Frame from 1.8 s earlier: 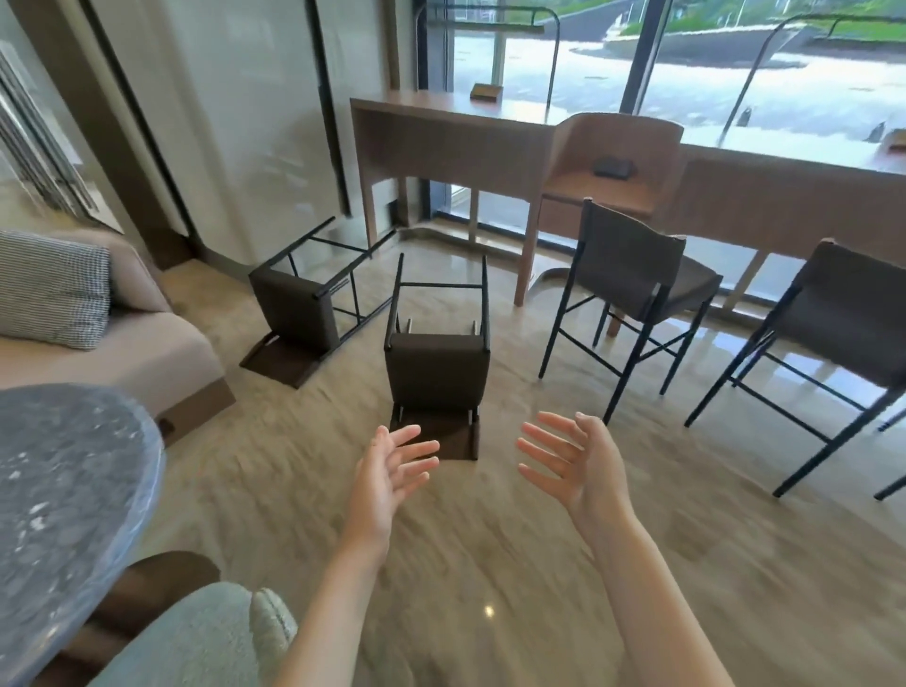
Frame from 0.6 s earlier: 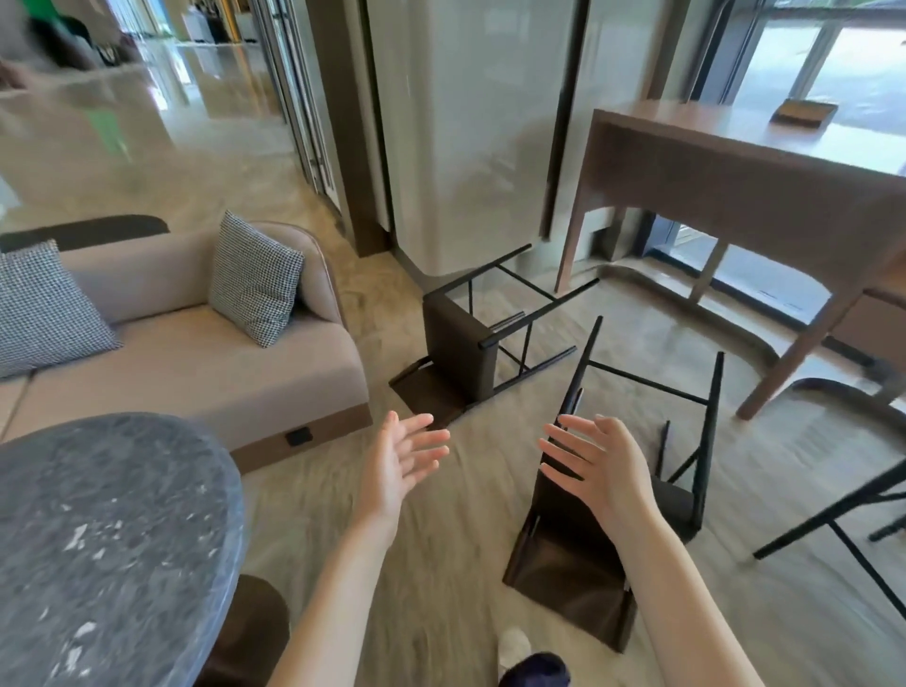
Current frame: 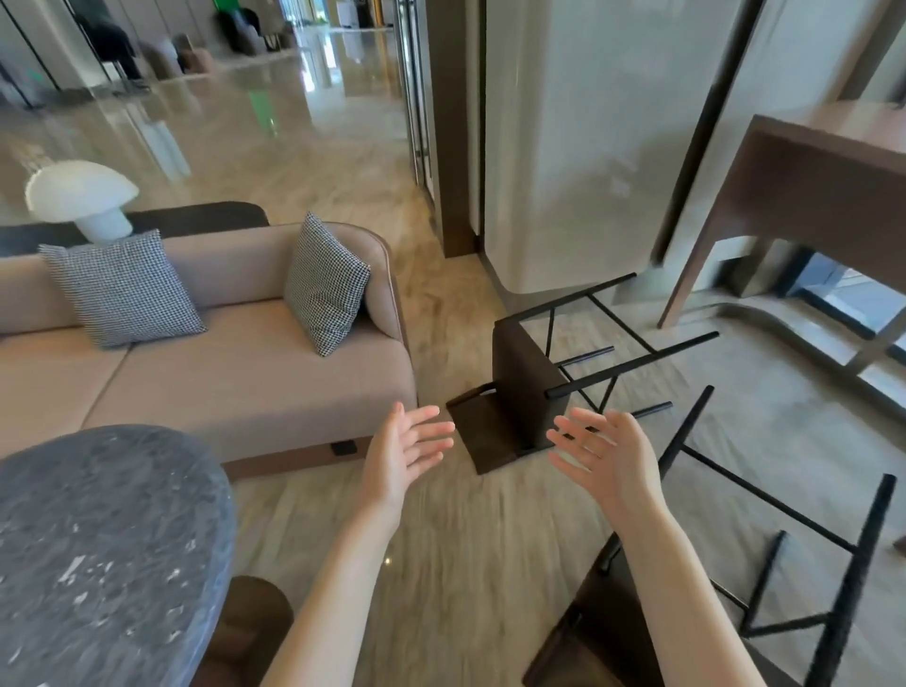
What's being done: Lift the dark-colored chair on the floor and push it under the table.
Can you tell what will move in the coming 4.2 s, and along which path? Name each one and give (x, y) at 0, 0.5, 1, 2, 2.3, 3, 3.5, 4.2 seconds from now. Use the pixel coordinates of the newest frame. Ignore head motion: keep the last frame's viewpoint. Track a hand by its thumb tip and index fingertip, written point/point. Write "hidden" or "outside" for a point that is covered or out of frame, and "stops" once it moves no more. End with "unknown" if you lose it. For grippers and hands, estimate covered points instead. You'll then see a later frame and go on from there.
left hand: (397, 404)/(438, 412) (393, 349)/(427, 358) (346, 255)/(375, 267) (428, 217)/(448, 231) (452, 222)/(469, 239) (472, 221)/(479, 237) (462, 262)/(470, 279) (480, 353)/(486, 366)
right hand: (603, 418)/(568, 415) (564, 363)/(539, 364) (486, 274)/(468, 276) (527, 251)/(514, 249) (544, 260)/(532, 259) (534, 273)/(527, 269) (511, 317)/(505, 311) (512, 404)/(508, 398)

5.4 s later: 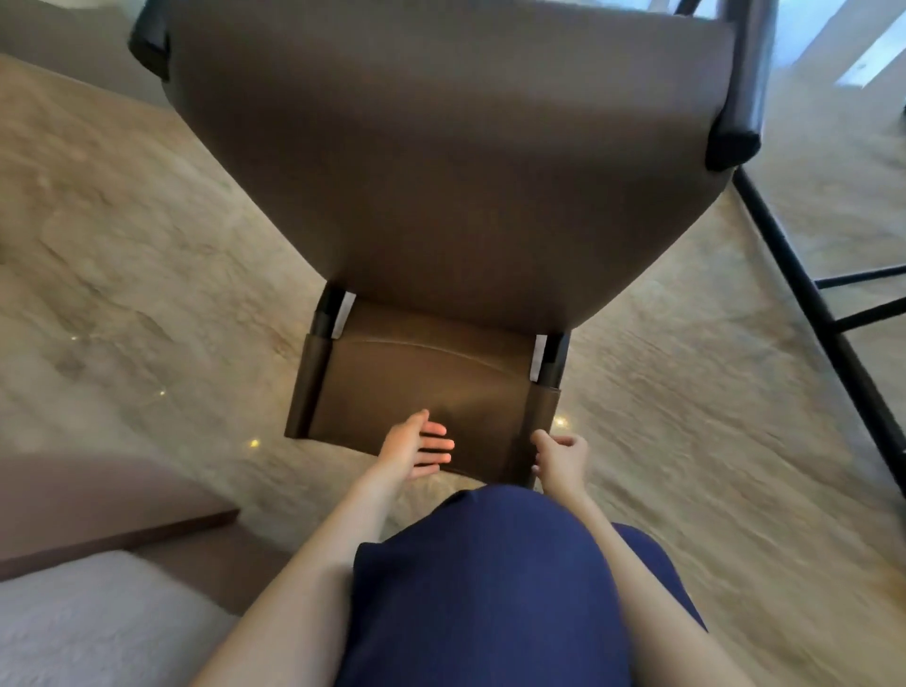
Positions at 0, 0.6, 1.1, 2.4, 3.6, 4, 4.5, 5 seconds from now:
dark brown leather bar chair: (453, 163) (466, 166) (463, 166) (518, 45) hidden hidden hidden hidden
left hand: (426, 415)/(448, 436) (436, 465)/(438, 473) (398, 426)/(407, 428) (335, 399)/(352, 403) outside unknown
right hand: (534, 438)/(543, 443) (507, 436)/(525, 444) (509, 438)/(527, 452) (531, 426)/(513, 433) unknown

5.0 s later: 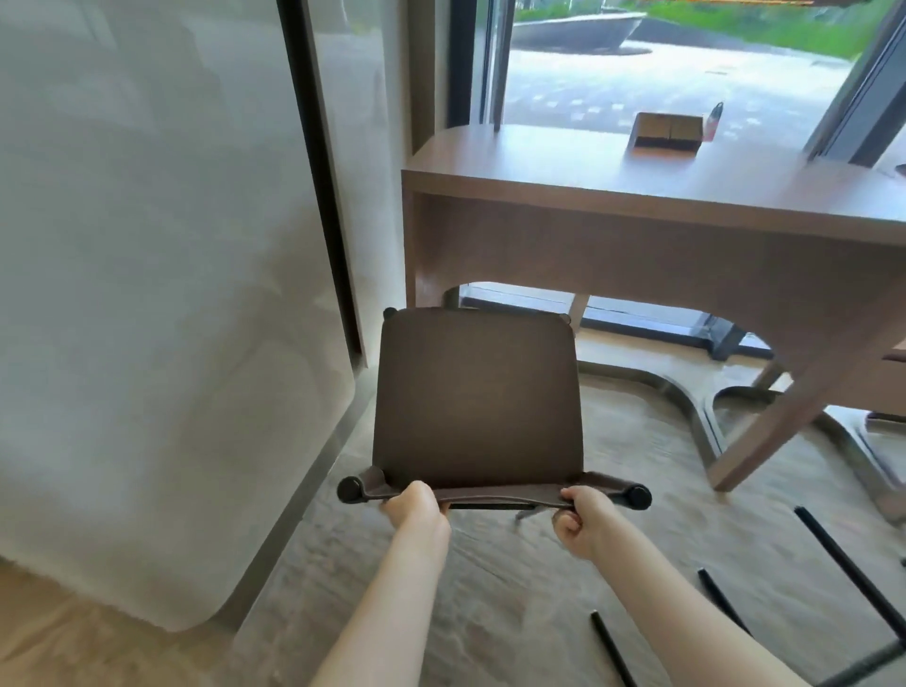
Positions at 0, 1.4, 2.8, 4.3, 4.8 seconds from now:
dark brown leather bar chair: (478, 397) (484, 379) (452, 431) (481, 352) (477, 348)
left hand: (430, 496)/(408, 485) (441, 434)/(454, 468) (211, 545)/(260, 528) (406, 342)/(391, 349) (420, 324)/(406, 341)
right hand: (559, 500)/(570, 501) (600, 461)/(592, 463) (503, 565)/(495, 568) (517, 365)/(532, 378) (509, 370)/(531, 375)

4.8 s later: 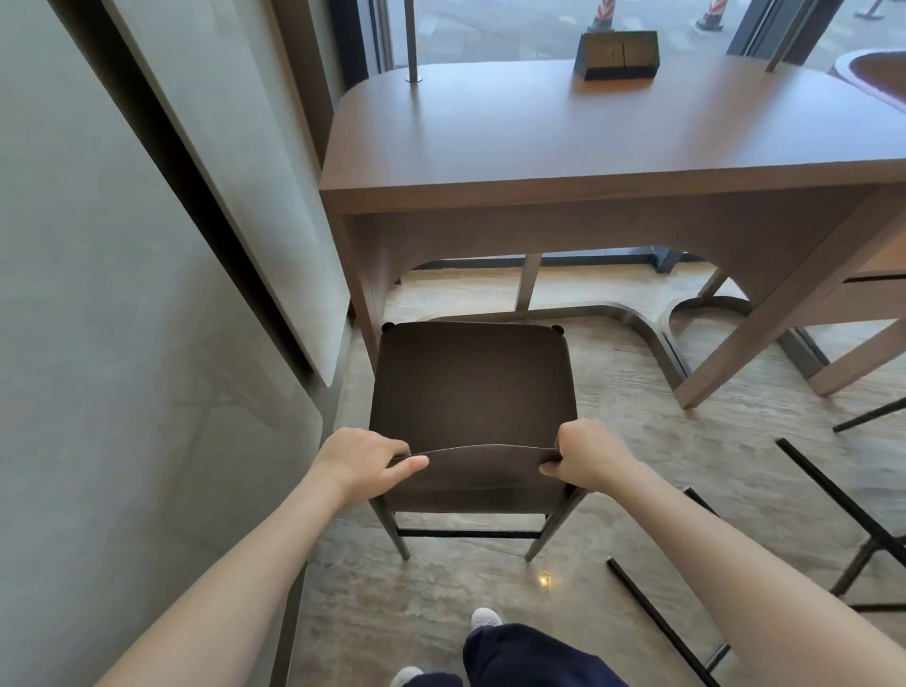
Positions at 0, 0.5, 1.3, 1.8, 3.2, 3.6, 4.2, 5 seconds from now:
left hand: (427, 448)/(408, 457) (383, 391)/(423, 402) (535, 453)/(586, 472) outside outside outside outside outside
right hand: (540, 461)/(568, 464) (536, 398)/(490, 402) (833, 686)/(724, 590) outside unknown

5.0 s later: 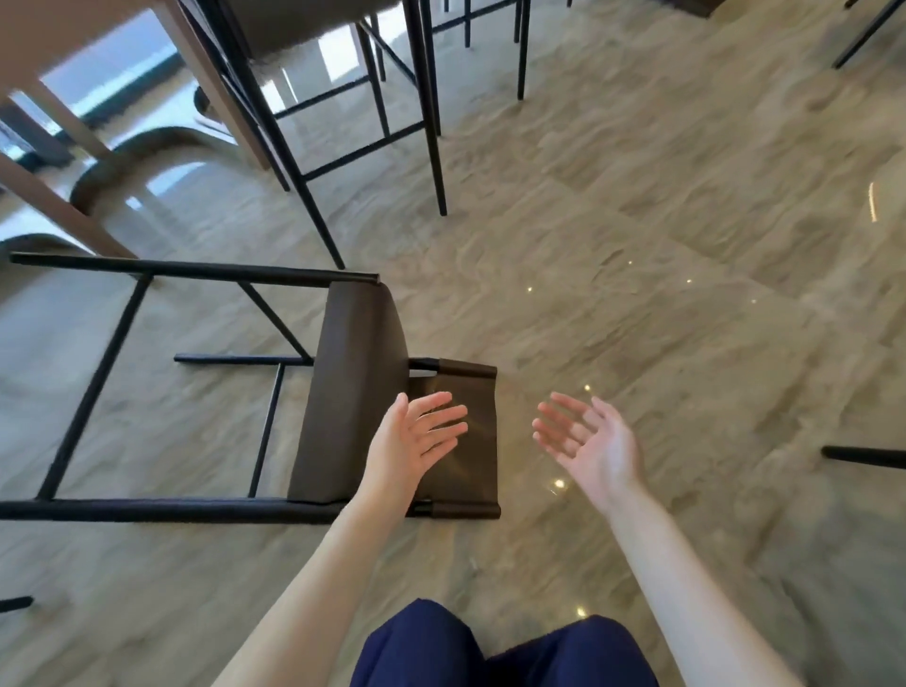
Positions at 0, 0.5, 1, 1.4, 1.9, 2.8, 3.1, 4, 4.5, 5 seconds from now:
dark brown leather bar chair: (351, 390) (351, 390) (351, 390) (354, 399) (360, 402) (358, 406) (359, 407) (208, 399) outside outside
left hand: (404, 396)/(449, 400) (453, 386)/(473, 394) (494, 474)/(497, 475) (504, 501)/(502, 494) (508, 502)/(498, 498) (507, 498)/(497, 497) (512, 500)/(501, 496) (462, 555)/(434, 559) (257, 597)/(233, 595) (13, 615)/(7, 467)
right hand: (590, 401)/(554, 402) (521, 419)/(506, 417) (507, 440)/(498, 438) (485, 428)/(482, 432) (480, 428)/(481, 435) (480, 428)/(485, 430) (477, 428)/(485, 430) (426, 439)/(442, 453) (277, 412)/(275, 427) (16, 339)/(44, 366)

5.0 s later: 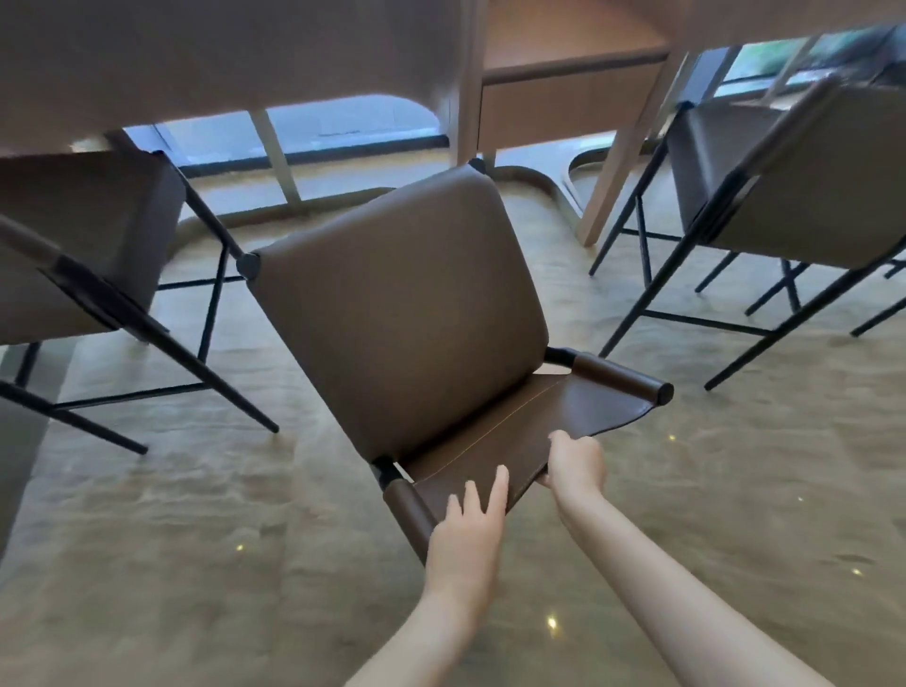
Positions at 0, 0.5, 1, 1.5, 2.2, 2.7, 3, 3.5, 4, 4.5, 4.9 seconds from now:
dark brown leather bar chair: (411, 312) (371, 254) (343, 210) (325, 179) (302, 147) (298, 143) stops
left hand: (469, 599)/(492, 494) (410, 432)/(397, 410) (337, 253)/(319, 287) (286, 185)/(260, 212) (231, 104)/(214, 133) (224, 89)/(206, 118) (217, 81)/(197, 103) (212, 72)/(194, 98) (171, 21)/(206, 46) outside outside
right hand: (552, 436)/(542, 451) (529, 342)/(512, 301) (470, 234)/(475, 234) (430, 176)/(434, 181) (372, 102)/(387, 114) (359, 94)/(376, 97) (370, 90)/(371, 88) (363, 86)/(368, 91) outside outside outside

